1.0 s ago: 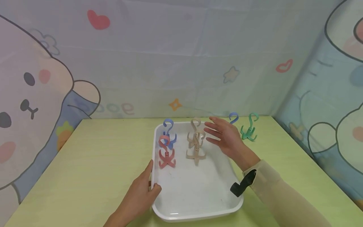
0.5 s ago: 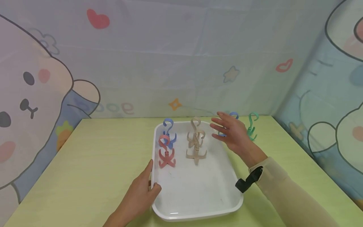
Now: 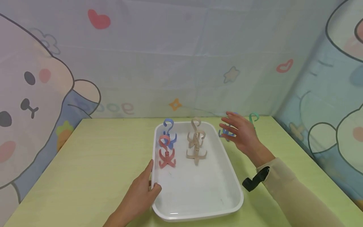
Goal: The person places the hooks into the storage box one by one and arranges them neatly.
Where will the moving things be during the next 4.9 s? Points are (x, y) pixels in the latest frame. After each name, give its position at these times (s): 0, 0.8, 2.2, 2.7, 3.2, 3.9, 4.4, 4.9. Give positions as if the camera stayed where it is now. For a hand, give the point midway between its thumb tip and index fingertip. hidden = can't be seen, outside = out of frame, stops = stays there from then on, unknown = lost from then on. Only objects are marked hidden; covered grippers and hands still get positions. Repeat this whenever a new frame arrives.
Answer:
right hand: (224, 113) (229, 114) (235, 116) (236, 116) (239, 115) stops

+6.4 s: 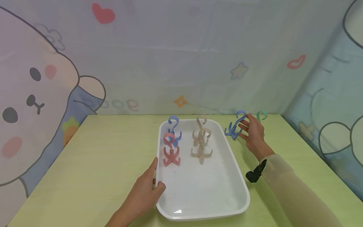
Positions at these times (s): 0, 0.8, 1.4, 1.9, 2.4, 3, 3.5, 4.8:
right hand: (243, 114) (240, 113) (238, 112) (237, 112) (235, 113) (233, 114) (234, 113) (237, 110)

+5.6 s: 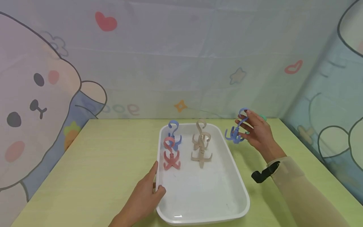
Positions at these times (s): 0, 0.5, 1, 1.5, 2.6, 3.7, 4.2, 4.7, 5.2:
blue plastic hook: (238, 127) (235, 127) (233, 126) (232, 127) (229, 134) (221, 142) (215, 143) (208, 144) (201, 146)
right hand: (240, 112) (237, 111) (235, 110) (235, 111) (232, 116) (222, 124) (216, 124) (208, 124) (201, 125)

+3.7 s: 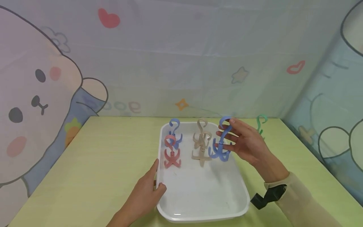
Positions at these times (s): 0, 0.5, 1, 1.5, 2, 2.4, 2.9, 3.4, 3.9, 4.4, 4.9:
blue plastic hook: (222, 141) (216, 142) (209, 143) (202, 145) (193, 150) (189, 155) (186, 157) (183, 161) (178, 164) (176, 165) (175, 166)
right hand: (224, 122) (218, 122) (210, 123) (202, 124) (192, 130) (186, 134) (183, 136) (179, 140) (175, 142) stops

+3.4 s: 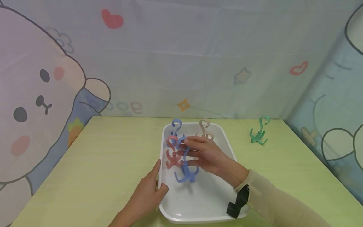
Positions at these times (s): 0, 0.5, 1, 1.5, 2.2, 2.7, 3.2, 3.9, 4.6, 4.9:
blue plastic hook: (185, 161) (180, 164) (178, 166) (177, 166) (176, 167) (175, 168) (176, 170) stops
right hand: (181, 140) (177, 142) (176, 143) (177, 144) (175, 145) (175, 146) (176, 149) (178, 149) (187, 137) (192, 133)

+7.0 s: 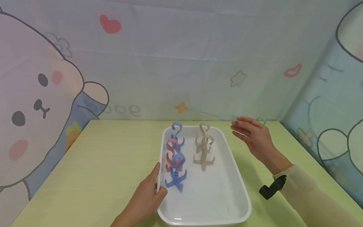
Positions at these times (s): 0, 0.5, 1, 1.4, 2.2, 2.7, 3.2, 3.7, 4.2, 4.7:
green plastic hook: (261, 121) (261, 121) (261, 121) (261, 121) (261, 121) (261, 121) (261, 121) (261, 121) (257, 132) (257, 132)
right hand: (233, 120) (240, 119) (249, 119) (254, 118) (259, 119) (260, 119) (260, 120) (260, 119) (255, 118) (252, 118)

